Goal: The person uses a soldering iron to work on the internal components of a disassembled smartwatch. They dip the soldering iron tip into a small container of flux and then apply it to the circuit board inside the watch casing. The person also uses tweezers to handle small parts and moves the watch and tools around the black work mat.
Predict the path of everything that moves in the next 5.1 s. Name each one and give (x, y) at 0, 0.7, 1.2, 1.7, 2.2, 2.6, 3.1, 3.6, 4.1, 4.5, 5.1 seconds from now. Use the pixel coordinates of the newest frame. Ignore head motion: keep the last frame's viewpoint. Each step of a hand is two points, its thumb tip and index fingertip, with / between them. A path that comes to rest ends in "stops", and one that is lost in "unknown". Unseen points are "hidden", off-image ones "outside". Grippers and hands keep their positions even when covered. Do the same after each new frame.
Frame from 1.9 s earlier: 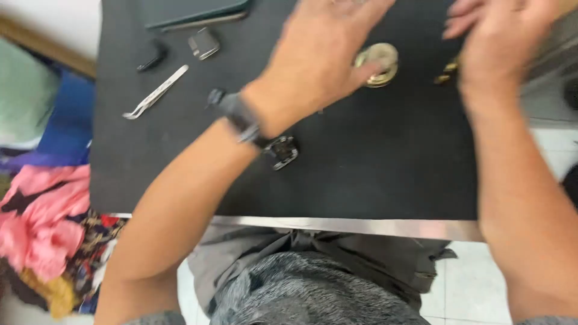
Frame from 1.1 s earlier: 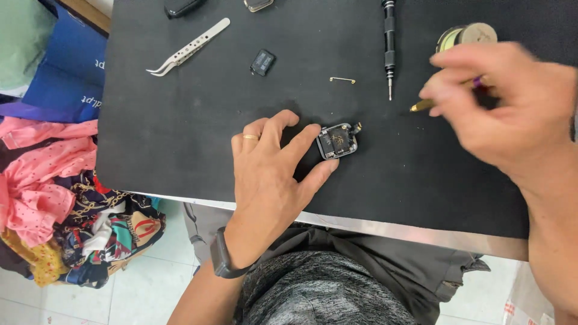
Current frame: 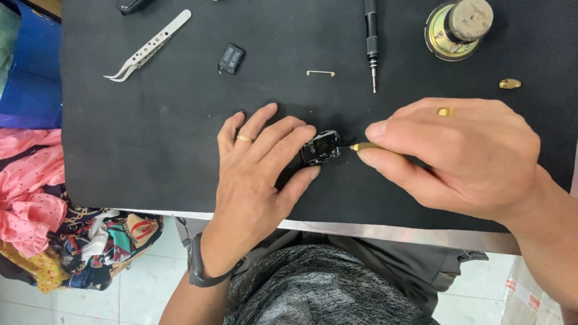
open black smartwatch casing: (321, 148) (322, 151) (319, 147) (317, 147) (318, 148) (319, 149) (319, 150) (323, 155) (332, 165) (334, 166) (328, 167)
gold precision screwdriver: (393, 149) (391, 152) (396, 144) (398, 135) (400, 146) (402, 150) (399, 150) (399, 153) (383, 168) (384, 172) hidden
left hand: (316, 163)/(313, 132) (307, 163)/(312, 132) (309, 165)/(305, 128) (315, 164)/(302, 129) (315, 166)/(302, 131) (317, 166)/(305, 131) (319, 167)/(303, 132) (317, 167)/(313, 140) (307, 165)/(322, 154) (305, 167)/(323, 157) (303, 167)/(321, 156)
right hand: (366, 143)/(378, 138) (361, 146)/(365, 138) (365, 137)/(379, 124) (366, 122)/(394, 109) (368, 134)/(385, 131) (366, 140)/(386, 132) (362, 143)/(379, 131) (362, 149)/(374, 137) (354, 154)/(355, 152) (355, 151)/(356, 155) (351, 160)/(352, 164)

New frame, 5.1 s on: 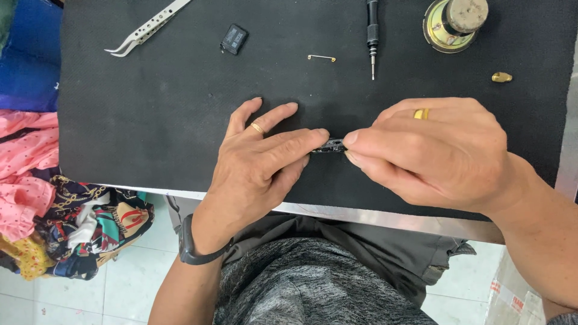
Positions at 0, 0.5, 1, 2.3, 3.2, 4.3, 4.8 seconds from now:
open black smartwatch casing: (330, 146) (326, 143) (325, 132) (329, 137) stops
gold precision screwdriver: hidden hidden (385, 138) hidden hidden hidden (401, 134)
left hand: (304, 149)/(323, 134) (286, 148)/(321, 127) (318, 157)/(313, 108) (314, 155)/(319, 116) (314, 157)/(324, 120) (318, 155)/(317, 117) (326, 159)/(314, 126)
right hand: (353, 137)/(354, 140) (349, 135)/(353, 139) (355, 126)/(361, 121) (359, 124)/(364, 123) (365, 122)/(371, 119) (362, 115)/(370, 112) (386, 133)/(413, 126)

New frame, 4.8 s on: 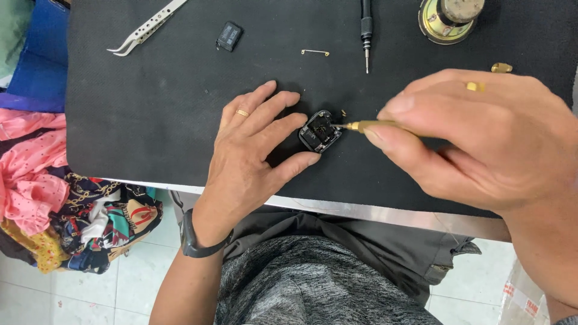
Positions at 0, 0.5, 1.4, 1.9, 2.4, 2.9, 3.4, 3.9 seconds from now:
open black smartwatch casing: (320, 132) (319, 135) (319, 134) (319, 133) (323, 136) (323, 137) (327, 140) (328, 144)
gold precision screwdriver: (388, 127) (388, 122) (386, 119) (385, 121) (375, 125) (379, 120) (379, 132) (384, 132)
left hand: (318, 154)/(304, 121) (322, 159)/(303, 99) (323, 156)/(308, 115) (320, 153)/(308, 113) (323, 157)/(310, 114) (320, 158)/(310, 116) (316, 158)/(315, 121) (318, 162)/(316, 128)
right hand: (374, 126)/(400, 119) (354, 112)/(366, 108) (353, 110)/(365, 101) (352, 111)/(363, 104) (345, 113)/(351, 105) (347, 107)/(360, 102) (369, 105)/(359, 114) (359, 110)/(358, 112)

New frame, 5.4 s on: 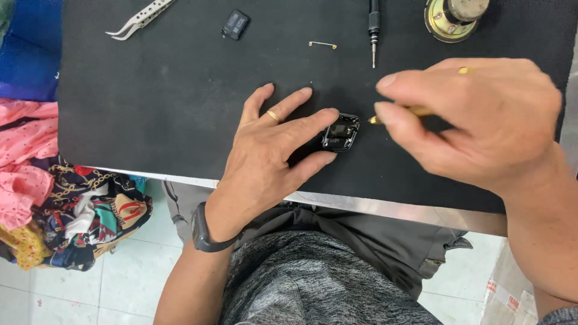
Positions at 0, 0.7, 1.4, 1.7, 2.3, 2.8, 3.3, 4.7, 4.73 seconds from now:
gold precision screwdriver: (415, 112) (402, 115) (408, 116) (407, 112) (403, 113) (397, 113) (398, 110) (375, 101) (380, 103)
left hand: (332, 150)/(331, 114) (337, 154)/(338, 124) (330, 151)/(327, 85) (338, 150)/(331, 102) (343, 152)/(331, 102) (345, 151)/(329, 100) (343, 149)/(329, 85) (342, 149)/(335, 94) (342, 149)/(335, 93)
right hand: (391, 90)/(390, 88) (379, 86)/(375, 93) (383, 92)/(378, 98) (379, 89)/(383, 90) (369, 95)/(379, 91) (362, 100)/(374, 91) (370, 95)/(377, 90) (352, 83)/(367, 90) (356, 82)/(363, 92)

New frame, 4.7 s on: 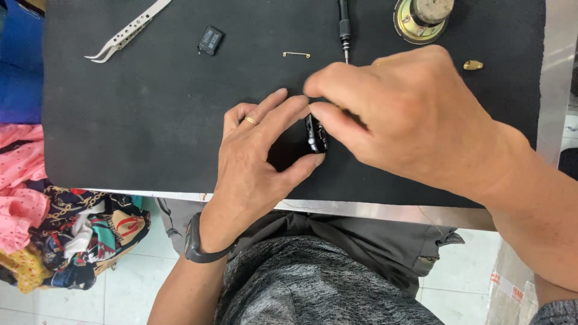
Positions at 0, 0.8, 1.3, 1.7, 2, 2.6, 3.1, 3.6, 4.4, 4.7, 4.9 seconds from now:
gold precision screwdriver: (348, 110) hidden hidden hidden hidden hidden hidden hidden hidden hidden (336, 107)
left hand: (320, 156)/(307, 102) (324, 154)/(316, 108) (327, 155)/(311, 99) (323, 155)/(313, 106) (324, 154)/(315, 98) (323, 153)/(319, 106) (324, 155)/(308, 96) (325, 156)/(312, 93) (322, 155)/(313, 111) (322, 154)/(312, 110) (324, 154)/(308, 94)
right hand: (324, 91)/(330, 101) (300, 89)/(300, 87) (324, 94)/(291, 79) (321, 104)/(285, 93) (316, 94)/(301, 89) (325, 100)/(290, 92) (317, 87)/(308, 87) (321, 88)/(316, 93) (329, 110)/(293, 107) (333, 113)/(291, 107) (327, 101)/(312, 89)

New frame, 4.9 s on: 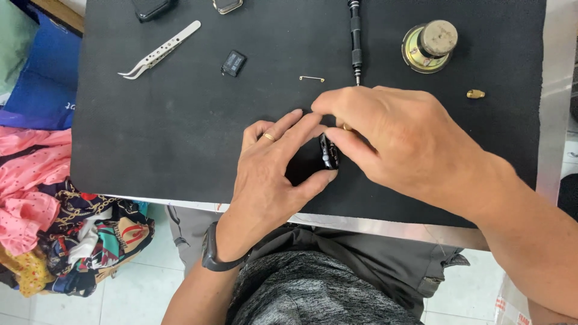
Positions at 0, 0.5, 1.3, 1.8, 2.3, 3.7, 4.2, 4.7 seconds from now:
left hand: (333, 169)/(320, 114) (332, 170)/(320, 115) (333, 170)/(323, 115) (333, 170)/(324, 114) (329, 172)/(316, 145) (330, 169)/(320, 107) (328, 170)/(323, 114) (328, 170)/(325, 116)
right hand: (338, 122)/(326, 111) (330, 122)/(318, 120) (334, 120)/(320, 122) (340, 120)/(318, 109) (339, 123)/(309, 121) (330, 120)/(323, 110) (325, 119)/(329, 114) (341, 116)/(321, 122)

